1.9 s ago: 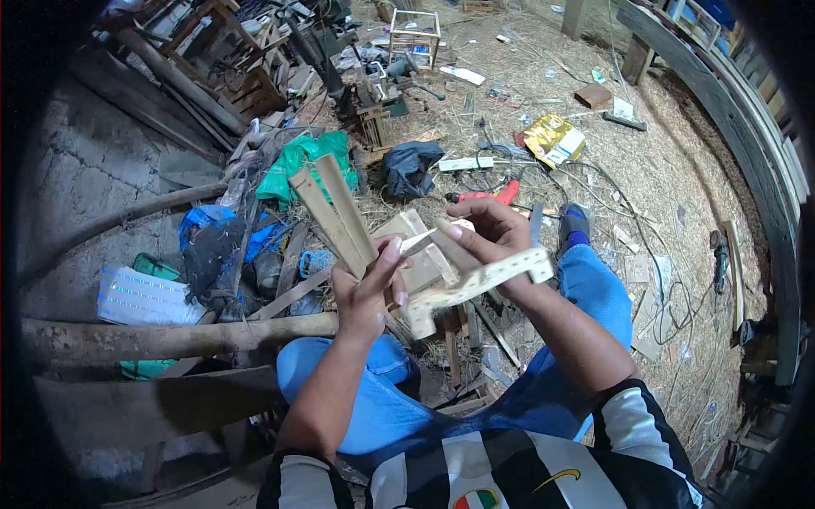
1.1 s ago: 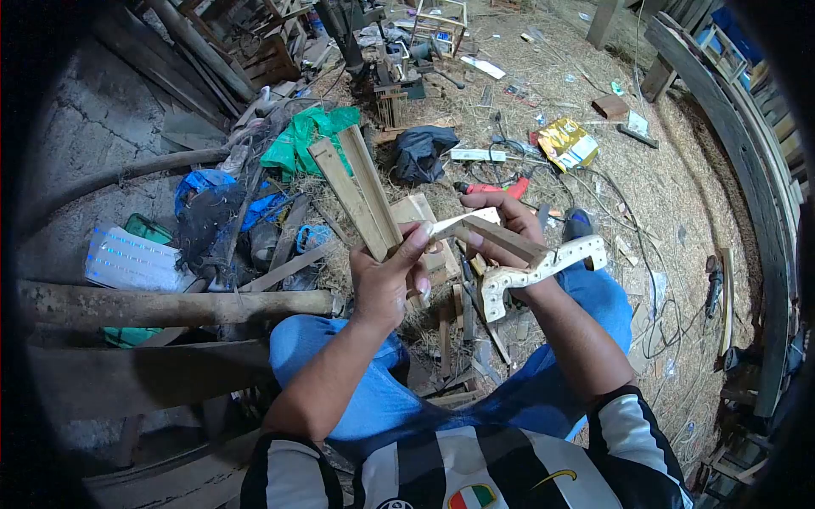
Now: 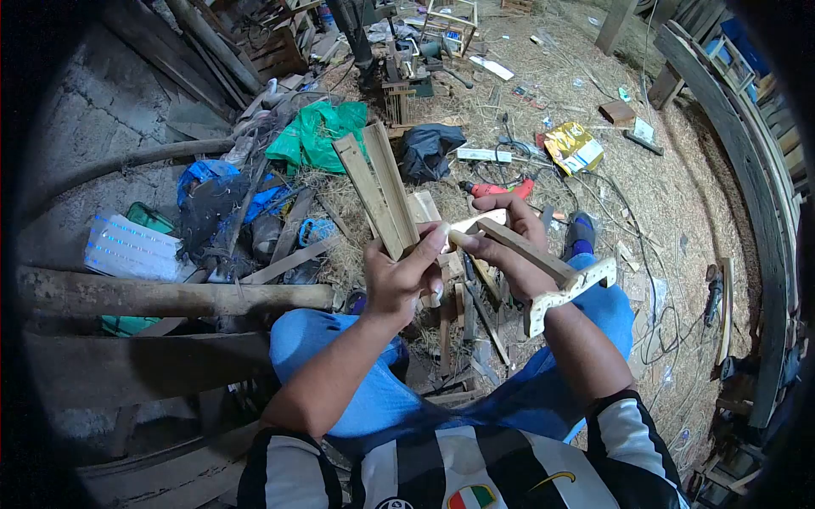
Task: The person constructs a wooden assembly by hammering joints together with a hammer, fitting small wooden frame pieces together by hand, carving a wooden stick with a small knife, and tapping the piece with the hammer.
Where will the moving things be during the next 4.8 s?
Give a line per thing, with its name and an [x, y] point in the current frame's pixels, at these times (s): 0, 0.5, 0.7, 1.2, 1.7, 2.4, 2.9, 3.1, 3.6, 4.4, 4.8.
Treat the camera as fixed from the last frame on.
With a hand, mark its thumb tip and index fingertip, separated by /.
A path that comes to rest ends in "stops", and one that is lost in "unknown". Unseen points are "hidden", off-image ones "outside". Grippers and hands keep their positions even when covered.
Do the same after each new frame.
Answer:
wooden frame piece with two curved drilled brackets: [525, 251] [519, 245] [519, 246] [420, 176] [435, 218] [428, 235] [421, 233] stops
flat wooden stick: [369, 197] [368, 197] [368, 197] [362, 219] [353, 242] [378, 238] [405, 287] [390, 313] [381, 304] [366, 299] [386, 287]
flat wooden stick: [392, 187] [390, 186] [390, 186] [373, 209] [363, 241] [397, 251] [478, 253] [485, 256] [462, 247] [463, 261] [465, 263]
left hand: [439, 232]/[439, 227] [435, 228]/[437, 230] [435, 228]/[435, 228] [394, 222]/[397, 232] [367, 235]/[377, 246] [398, 248]/[416, 255] [403, 280]/[428, 292] [381, 296]/[404, 312] [385, 302]/[394, 300] [370, 291]/[373, 294] [392, 278]/[395, 279]
right hand: [465, 240]/[478, 206] [459, 244]/[477, 207] [458, 247]/[476, 209] [442, 235]/[445, 213] [432, 244]/[438, 248] [425, 225]/[413, 231] [486, 231]/[478, 241] [487, 233]/[479, 241] [444, 261]/[460, 253] [462, 252]/[471, 256] [457, 266]/[465, 272]

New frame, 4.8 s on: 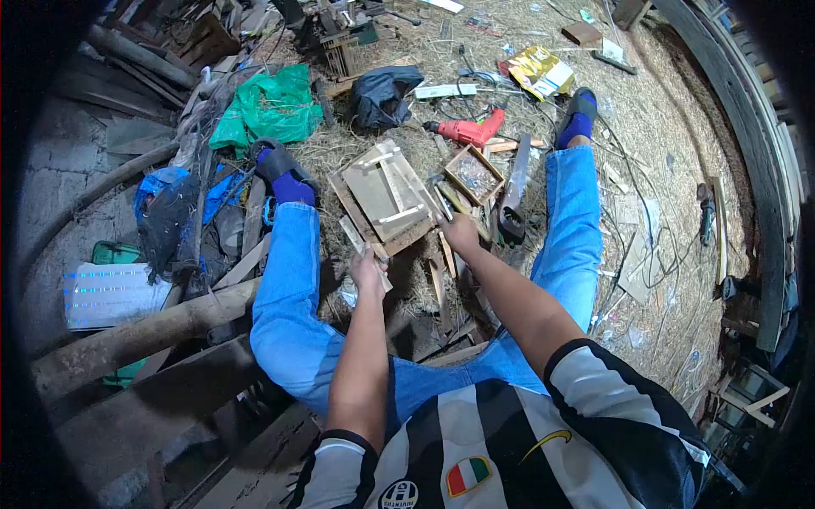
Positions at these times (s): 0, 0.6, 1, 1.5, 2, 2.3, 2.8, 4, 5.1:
flat wooden stick: [365, 253] [355, 260] [361, 249] [378, 246] [386, 244] [389, 248] [372, 256] [413, 238] [465, 241]
flat wooden stick: [446, 210] [453, 212] [399, 205] stops
left hand: [369, 242]/[374, 243] [363, 248]/[364, 256] [377, 243]/[375, 246] [399, 244]/[398, 241] [408, 243]/[408, 240] [404, 243]/[407, 242] [377, 250]/[384, 250] [414, 247]/[428, 241] [458, 237]/[468, 238]
right hand: [438, 215]/[448, 219] [447, 204]/[456, 209] [391, 193]/[401, 190] [384, 186]/[395, 184] [399, 183]/[407, 189] [454, 192]/[455, 198] [440, 225]/[453, 214] [422, 239]/[428, 234] [507, 229]/[518, 221]

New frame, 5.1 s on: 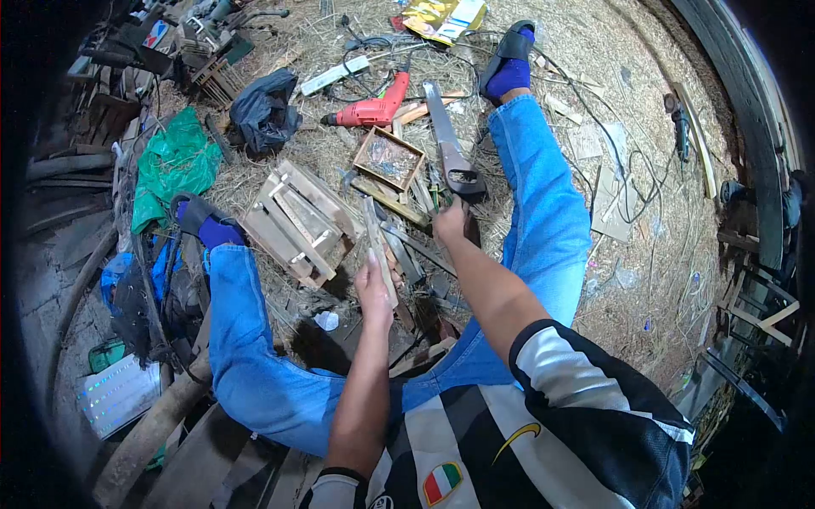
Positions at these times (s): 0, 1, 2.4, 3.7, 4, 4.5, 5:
flat wooden stick: [381, 255] [369, 262] [320, 265] [315, 273] [311, 293] [311, 284] [304, 291]
hammer with wooden handle: [390, 204] [390, 204] [382, 198] hidden hidden [437, 242] [437, 242]
yellow-handled pliers: [438, 193] [434, 193] hidden hidden [414, 256] hidden hidden
left hand: [370, 255]/[386, 248] [368, 266]/[372, 255] [314, 272]/[335, 273] [307, 282]/[327, 279] [301, 296]/[320, 290] [304, 290]/[323, 290] [296, 295]/[314, 288]
right hand: [442, 207]/[454, 194] [424, 196]/[439, 196] [374, 203]/[379, 192] [375, 197]/[383, 188] [398, 224]/[406, 218] [424, 226]/[424, 213] [414, 215]/[418, 206]

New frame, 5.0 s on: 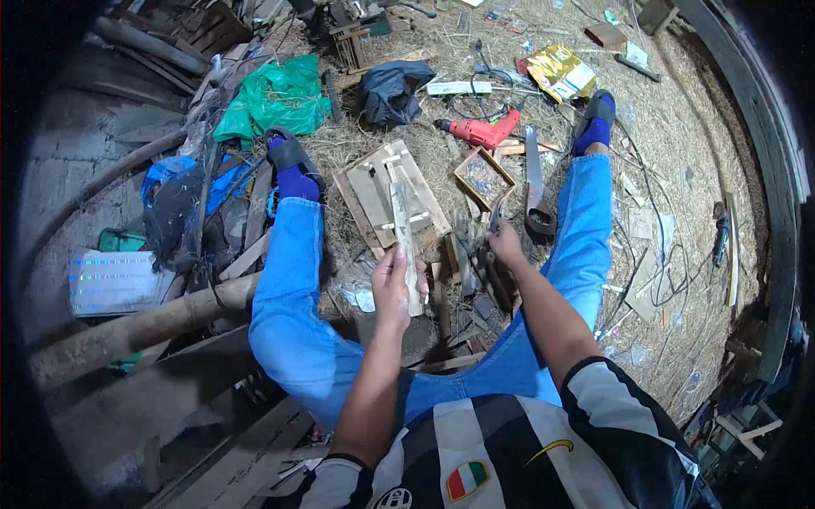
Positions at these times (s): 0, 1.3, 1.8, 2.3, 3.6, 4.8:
flat wooden stick: [406, 249] [405, 286] [411, 286] [428, 294] [443, 292] [434, 295]
small knife: [497, 220] [446, 293] [448, 293] [456, 299] [458, 292] [457, 290]
left hand: [399, 250]/[414, 251] [398, 312]/[413, 304] [404, 311]/[419, 310] [419, 315]/[430, 320] [433, 311]/[443, 313] [426, 306]/[434, 320]
right hand: [492, 233]/[497, 227] [465, 297]/[468, 288] [459, 294]/[468, 292] [453, 292]/[465, 299] [458, 287]/[466, 297] [479, 300]/[474, 286]

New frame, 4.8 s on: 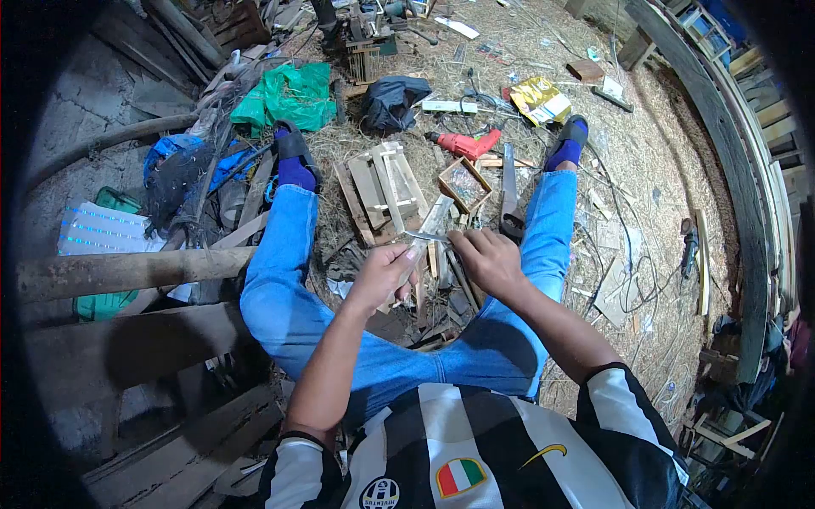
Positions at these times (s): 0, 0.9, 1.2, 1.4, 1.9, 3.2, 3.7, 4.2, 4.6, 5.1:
flat wooden stick: [422, 242] [416, 254] [409, 256] [409, 264] [402, 261] [383, 253] [371, 236] [375, 231] [364, 223] [352, 206]
small knife: [442, 238] [442, 237] [438, 236] [428, 246] [434, 236] [444, 220] [420, 202] [422, 211] stops
hammer with wooden handle: hidden hidden hidden hidden hidden hidden hidden [465, 264] [461, 258] [465, 246]
left hand: [415, 251]/[420, 267] [414, 249]/[420, 268] [408, 253]/[419, 259] [410, 259]/[418, 266] [400, 255]/[410, 261] [385, 251]/[395, 251] [373, 234]/[382, 232] [372, 232]/[383, 230] [367, 225]/[373, 221] [339, 201]/[342, 197]
right hand: [460, 249]/[456, 235] [451, 247]/[454, 238] [437, 246]/[441, 234] [423, 250]/[424, 242] [434, 252]/[438, 239] [438, 227]/[443, 212] [422, 220]/[428, 203] [470, 259]/[475, 260] [454, 259]/[468, 257] [468, 241]/[473, 240]

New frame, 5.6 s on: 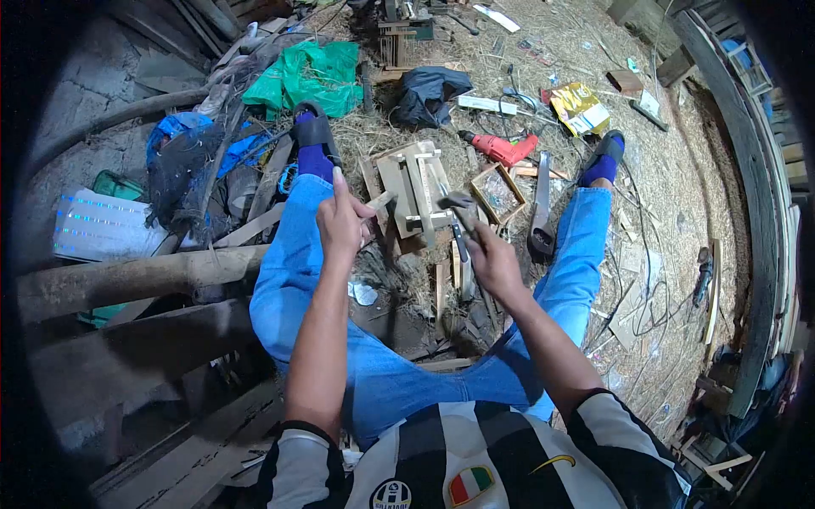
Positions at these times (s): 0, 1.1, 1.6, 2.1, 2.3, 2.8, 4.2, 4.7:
wooden frame piece with two curved drilled brackets: [423, 186] [423, 186] [423, 186] [423, 186] [423, 186] [423, 186] [426, 183] [466, 174]
flat wooden stick: [369, 207] [356, 189] [361, 208] [375, 221] [386, 226] [385, 225] [395, 227] [394, 227]
flat wooden stick: [422, 200] [422, 200] [422, 200] [422, 200] [422, 200] [419, 198] [430, 183] [462, 179]
hammer with wooden handle: [470, 228] [403, 204] [421, 208] [432, 228] [447, 252] [449, 236] [463, 213] [498, 209]
left hand: [336, 174]/[365, 215] [316, 139]/[348, 188] [351, 180]/[357, 203] [365, 233]/[375, 255] [376, 237]/[385, 256] [374, 236]/[385, 254] [387, 239]/[398, 255] [387, 238]/[398, 255]
right hand: [471, 242]/[473, 222] [415, 225]/[408, 191] [420, 220]/[423, 198] [429, 241]/[435, 224] [435, 261]/[453, 246] [427, 237]/[431, 241] [442, 211]/[451, 207] [480, 204]/[483, 206]

